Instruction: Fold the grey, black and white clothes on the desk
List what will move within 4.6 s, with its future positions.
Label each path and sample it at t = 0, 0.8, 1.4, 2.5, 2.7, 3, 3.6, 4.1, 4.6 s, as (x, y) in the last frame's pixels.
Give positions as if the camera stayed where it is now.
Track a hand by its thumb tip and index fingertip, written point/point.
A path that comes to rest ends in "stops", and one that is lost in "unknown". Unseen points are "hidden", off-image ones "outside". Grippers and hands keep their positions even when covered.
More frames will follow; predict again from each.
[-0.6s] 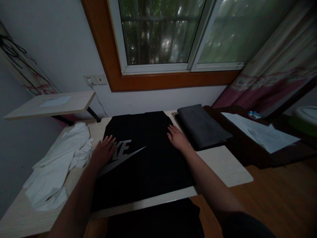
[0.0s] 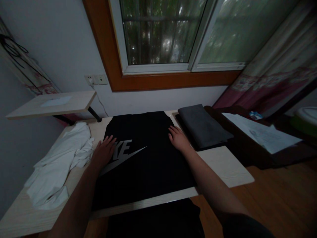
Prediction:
black Nike T-shirt: (143, 154) (143, 154) (143, 154) (143, 154) (143, 154) (142, 155) (142, 154) (142, 154) (131, 153)
left hand: (113, 147)/(116, 139) (148, 157)/(151, 146) (141, 140)/(141, 132) (114, 146)/(118, 141) stops
right hand: (169, 134)/(168, 128) (169, 134)/(168, 128) (169, 134)/(168, 129) (175, 140)/(176, 132) (176, 144)/(178, 134) (176, 143)/(175, 133) (180, 142)/(178, 138) (181, 146)/(180, 146) (140, 129)/(139, 126)

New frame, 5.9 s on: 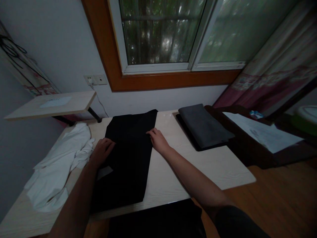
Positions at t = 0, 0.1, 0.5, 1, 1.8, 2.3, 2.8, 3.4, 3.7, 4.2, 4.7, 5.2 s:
black Nike T-shirt: (127, 155) (127, 155) (140, 155) (149, 156) (149, 156) (149, 156) (148, 156) (144, 156) (142, 157) (154, 156) (156, 155) (150, 152)
left hand: (114, 144)/(115, 145) (115, 145)/(115, 146) (126, 150)/(127, 148) (134, 158)/(133, 158) (145, 168)/(142, 168) (142, 165)/(139, 166) (133, 171)/(126, 175) (121, 156)/(121, 163) (123, 144)/(122, 140) (129, 143)/(128, 135) (132, 145)/(134, 136) (128, 143)/(130, 134)
right hand: (152, 136)/(146, 133) (152, 136)/(146, 133) (163, 138)/(155, 134) (170, 134)/(166, 129) (165, 118)/(167, 117) (169, 117)/(170, 115) (163, 107)/(161, 108) (143, 123)/(140, 121) (153, 131)/(154, 124) (159, 129)/(157, 122) (158, 132)/(156, 127) (154, 148)/(150, 140)

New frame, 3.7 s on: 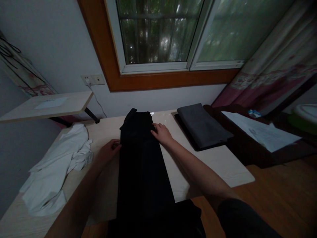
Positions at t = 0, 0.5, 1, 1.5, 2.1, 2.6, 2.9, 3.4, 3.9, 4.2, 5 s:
black Nike T-shirt: (141, 157) (152, 156) (154, 155) (149, 152) (143, 145) (140, 143) stops
left hand: (121, 145)/(121, 141) (127, 144)/(126, 136) (130, 146)/(132, 137) (126, 144)/(128, 134) (124, 136)/(126, 129) (122, 134)/(125, 128) (123, 136)/(124, 129) (124, 154)/(125, 142) (122, 153)/(121, 142) (123, 154)/(124, 143) (124, 156)/(125, 144)
right hand: (152, 131)/(153, 124) (158, 129)/(156, 122) (156, 132)/(155, 127) (152, 149)/(148, 140) (150, 138)/(148, 133) (154, 139)/(151, 134) (155, 137)/(151, 132) (154, 157)/(151, 156) (152, 173)/(152, 168) (157, 170)/(154, 169) (170, 167)/(165, 168)

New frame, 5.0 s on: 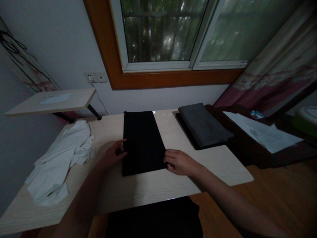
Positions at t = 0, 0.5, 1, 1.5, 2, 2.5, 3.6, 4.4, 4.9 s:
black Nike T-shirt: (142, 140) (142, 141) (141, 141) (141, 143) (148, 152) (148, 152) (147, 156) (146, 157) (146, 160)
left hand: (125, 152)/(126, 141) (121, 158)/(127, 155) (122, 154)/(127, 153) (125, 153)/(121, 160) (127, 155)/(129, 156) (127, 152)/(130, 149) (130, 177)/(126, 182) (129, 148)/(132, 146) (127, 144)/(126, 138)
right hand: (170, 164)/(165, 165) (169, 168)/(170, 169) (162, 146)/(160, 142) (162, 146)/(159, 146) (168, 168)/(170, 166) (164, 138)/(164, 133) (162, 140)/(161, 137) (160, 140)/(156, 137) (158, 146)/(158, 143)

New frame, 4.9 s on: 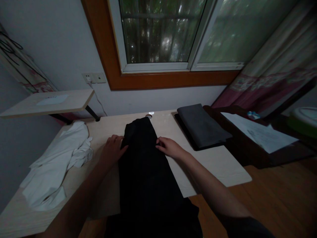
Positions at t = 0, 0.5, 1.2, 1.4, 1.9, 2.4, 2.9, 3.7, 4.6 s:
left hand: (126, 146)/(125, 140) (129, 138)/(130, 138) (132, 141)/(131, 137) (130, 144)/(130, 142) (131, 144)/(129, 147) (126, 144)/(126, 142) (122, 142)/(120, 135) (118, 141)/(117, 132) (127, 142)/(127, 133)
right hand: (157, 147)/(157, 144) (146, 136)/(143, 127) (144, 124)/(137, 123) (146, 121)/(141, 122) (143, 114)/(139, 112) (132, 117)/(127, 111) (150, 129)/(147, 125) (154, 138)/(150, 133) (143, 147)/(142, 137)

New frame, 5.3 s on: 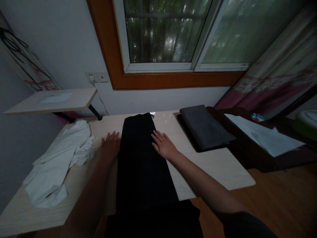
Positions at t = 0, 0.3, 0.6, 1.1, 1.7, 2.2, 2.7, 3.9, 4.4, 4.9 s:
left hand: (120, 139)/(120, 133) (123, 139)/(123, 132) (122, 133)/(121, 127) (126, 122)/(124, 119) (126, 116)/(124, 117) (126, 119)/(126, 112) (141, 134)/(141, 126) (138, 135)/(140, 128) (126, 130)/(127, 124) (128, 144)/(130, 137)
right hand: (153, 144)/(151, 135) (153, 146)/(150, 137) (152, 149)/(149, 139) (148, 151)/(144, 140) (149, 149)/(146, 141) (152, 144)/(149, 138) (157, 141)/(154, 134) (140, 129)/(140, 123) (150, 126)/(150, 120) (154, 135)/(153, 128)

